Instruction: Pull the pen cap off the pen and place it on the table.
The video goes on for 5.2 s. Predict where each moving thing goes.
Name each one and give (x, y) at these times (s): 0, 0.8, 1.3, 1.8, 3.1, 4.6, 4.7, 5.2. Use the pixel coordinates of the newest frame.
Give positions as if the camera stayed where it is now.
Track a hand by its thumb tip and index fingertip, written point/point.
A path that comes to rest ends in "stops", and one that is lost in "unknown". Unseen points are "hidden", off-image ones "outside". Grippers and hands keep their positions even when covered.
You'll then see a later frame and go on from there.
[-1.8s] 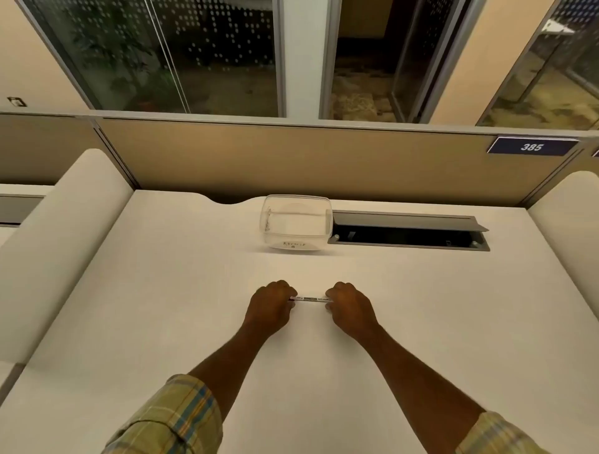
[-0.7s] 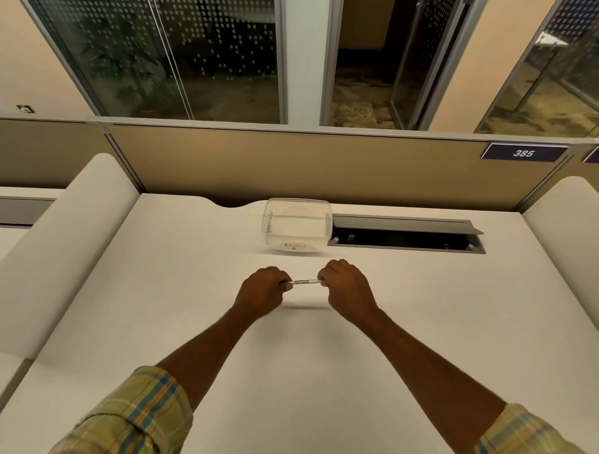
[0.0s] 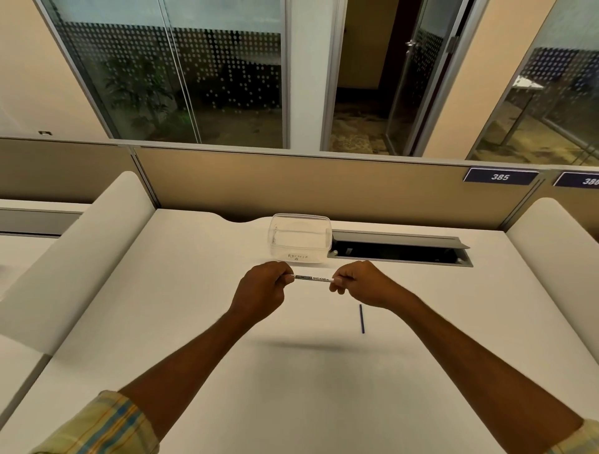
left hand: (286, 277)/(287, 281) (278, 275)/(280, 284) (278, 273)/(280, 285) (277, 268)/(277, 280) (274, 267)/(273, 280) (273, 269)/(272, 285) (272, 269)/(271, 284) (275, 273)/(273, 288)
right hand: (338, 279)/(334, 291) (338, 272)/(334, 292) (350, 272)/(340, 274) (343, 270)/(339, 285) (338, 263)/(335, 285) (338, 276)/(336, 273) (336, 268)/(335, 280) (337, 268)/(339, 292)

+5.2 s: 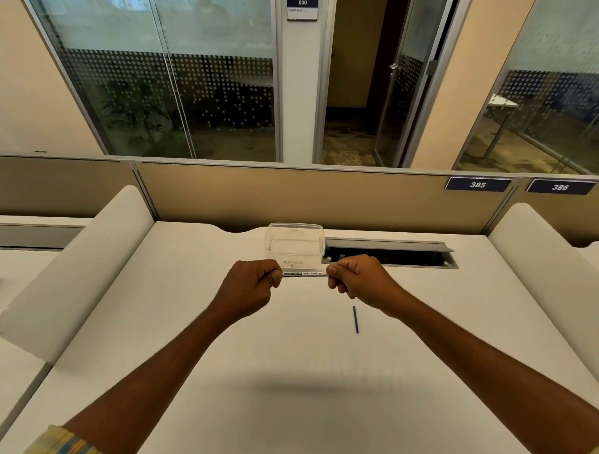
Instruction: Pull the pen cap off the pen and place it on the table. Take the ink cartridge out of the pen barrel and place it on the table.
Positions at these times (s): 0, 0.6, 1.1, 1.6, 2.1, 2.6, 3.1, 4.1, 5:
white pen barrel: (299, 273) (297, 279) (296, 284) (282, 273) (280, 282) (279, 283) (275, 289) (275, 292) (276, 316)
black pen cap: hidden hidden hidden (340, 271) (332, 277) (328, 284) (326, 292) (328, 297) (329, 300)
left hand: (273, 271)/(272, 285) (270, 281)/(271, 294) (271, 284)/(270, 297) (257, 279)/(258, 293) (258, 288)/(260, 300) (258, 289)/(262, 299) (256, 296)/(259, 305) (255, 298)/(259, 306) (267, 317)/(265, 318)
right hand: (330, 265)/(332, 287) (325, 279)/(329, 280) (332, 281)/(330, 293) (351, 273)/(346, 273) (342, 279)/(339, 277) (339, 287)/(336, 284) (337, 291)/(334, 292) (340, 297)/(337, 293) (340, 320)/(339, 321)

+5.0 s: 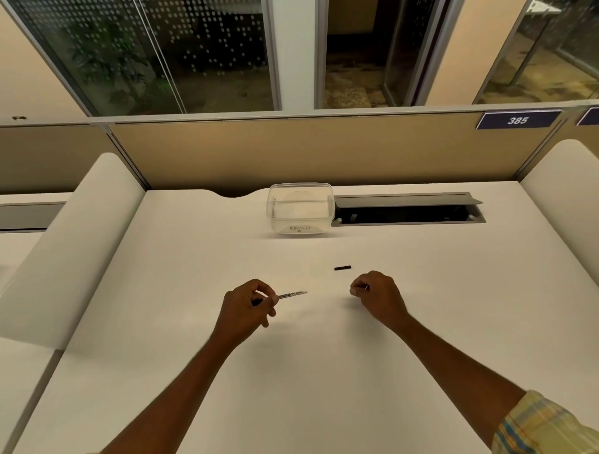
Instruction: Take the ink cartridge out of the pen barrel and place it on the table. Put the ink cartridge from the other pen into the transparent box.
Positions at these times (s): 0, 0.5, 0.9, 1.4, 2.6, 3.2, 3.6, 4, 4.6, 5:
white pen barrel: (285, 296) (293, 295) (297, 299) (299, 303) (282, 292) (264, 300) (255, 310) (255, 320) (262, 310) (267, 309)
blue ink cartridge: hidden hidden hidden hidden (303, 304) (290, 307) (289, 303) (286, 303) (288, 299) (297, 262)
left hand: (275, 297)/(273, 299) (286, 291)/(286, 293) (289, 294)/(291, 295) (288, 297)/(292, 297) (267, 287)/(271, 289) (248, 297)/(253, 298) (240, 308)/(242, 308) (238, 318)/(237, 320) (243, 301)/(246, 308) (250, 307)/(249, 306)
right hand: (356, 291)/(355, 292) (362, 310)/(360, 308) (363, 312)/(361, 311) (361, 311)/(359, 309) (354, 311)/(351, 310) (331, 309)/(327, 311) (307, 300)/(305, 296) (302, 298)/(301, 301) (302, 297)/(305, 299) (309, 266)/(312, 268)

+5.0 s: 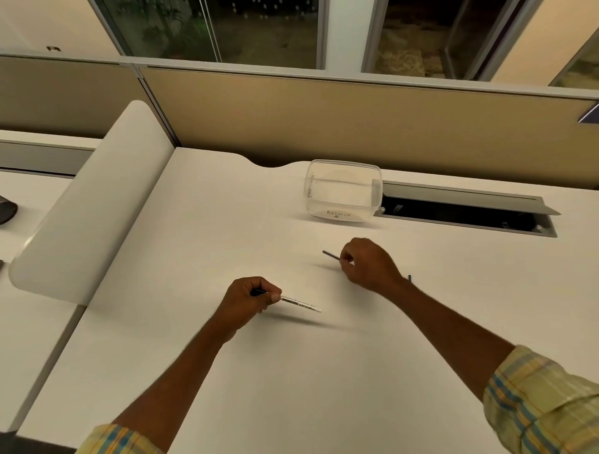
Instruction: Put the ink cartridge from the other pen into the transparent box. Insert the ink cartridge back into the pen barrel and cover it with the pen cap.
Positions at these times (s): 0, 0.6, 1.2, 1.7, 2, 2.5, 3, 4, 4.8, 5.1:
white pen barrel: (295, 302) (303, 283) (311, 284) (304, 276) (315, 291) (328, 299) (331, 309) (328, 300) (325, 296) (326, 292)
blue ink cartridge: (335, 256) (338, 186) (332, 194) (343, 184) stops
blue ink cartridge: (410, 279) (410, 279) (410, 279) (410, 279) (410, 279) (410, 290) (408, 291) (386, 282) (366, 282) (366, 282)
left hand: (277, 297)/(277, 296) (282, 275)/(283, 283) (295, 282)/(292, 280) (285, 280)/(285, 284) (295, 295)/(296, 297) (308, 302)/(310, 306) (311, 312)/(313, 315) (307, 303)/(309, 306) (303, 301)/(305, 304) (303, 299)/(307, 300)
right hand: (347, 261)/(349, 263) (353, 190)/(351, 196) (342, 196)/(343, 197) (372, 182)/(370, 185) (403, 232)/(405, 236) (412, 296)/(421, 299) (426, 307)/(422, 301) (401, 295)/(398, 291) (382, 291)/(379, 289) (381, 293)/(379, 290)

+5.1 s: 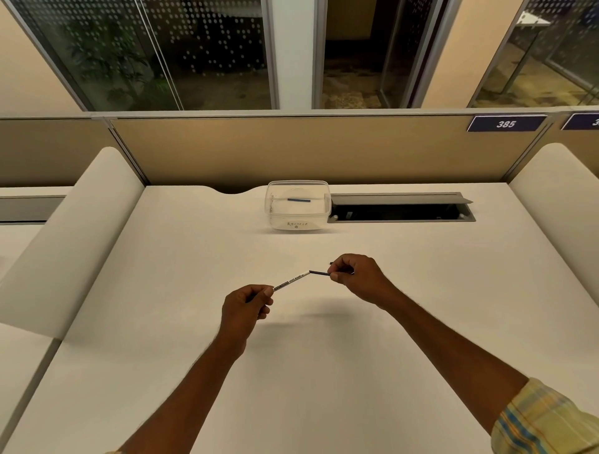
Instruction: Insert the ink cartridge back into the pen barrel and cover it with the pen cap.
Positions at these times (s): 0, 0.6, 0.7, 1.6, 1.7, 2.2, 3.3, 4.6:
white pen barrel: (287, 283) (298, 287) (299, 289) (297, 286) (297, 284) (294, 278) (289, 277) (291, 285)
black pen cap: (337, 262) (337, 262) (337, 262) (337, 262) (337, 262) (337, 262) (319, 261) (318, 268)
left hand: (269, 291)/(272, 291) (278, 295)/(280, 294) (280, 300)/(281, 298) (282, 304)/(286, 300) (282, 301)/(286, 297) (279, 294)/(284, 291) (273, 294)/(279, 291) (274, 304)/(281, 300)
right hand: (335, 278)/(332, 275) (333, 279)/(331, 277) (333, 277)/(331, 275) (349, 257)/(347, 259) (352, 257)/(350, 259) (348, 264)/(348, 258) (331, 263)/(329, 259) (331, 271)/(329, 267)

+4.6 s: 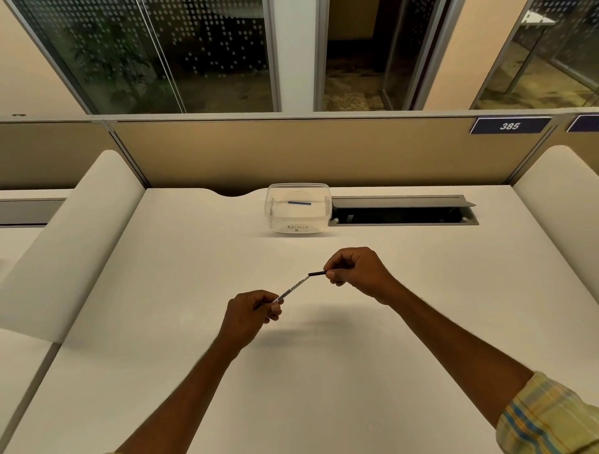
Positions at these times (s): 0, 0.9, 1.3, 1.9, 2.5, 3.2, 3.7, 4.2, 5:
white pen barrel: (290, 290) (292, 295) (295, 300) (298, 296) (305, 286) (303, 281) stops
black pen cap: (317, 273) (322, 283) (325, 287) (328, 286) hidden hidden (333, 274) stops
left hand: (273, 310)/(280, 305) (267, 311)/(277, 310) (269, 313)/(281, 309) (275, 303)/(282, 306) (278, 290)/(283, 295) (275, 287)/(279, 292) stops
right hand: (331, 277)/(328, 272) (336, 288)/(335, 284) (339, 287)/(336, 284) (331, 296)/(328, 289) (337, 281)/(336, 290) (338, 276)/(335, 285) (333, 278)/(334, 282) (336, 274)/(338, 291) (337, 277)/(334, 278)

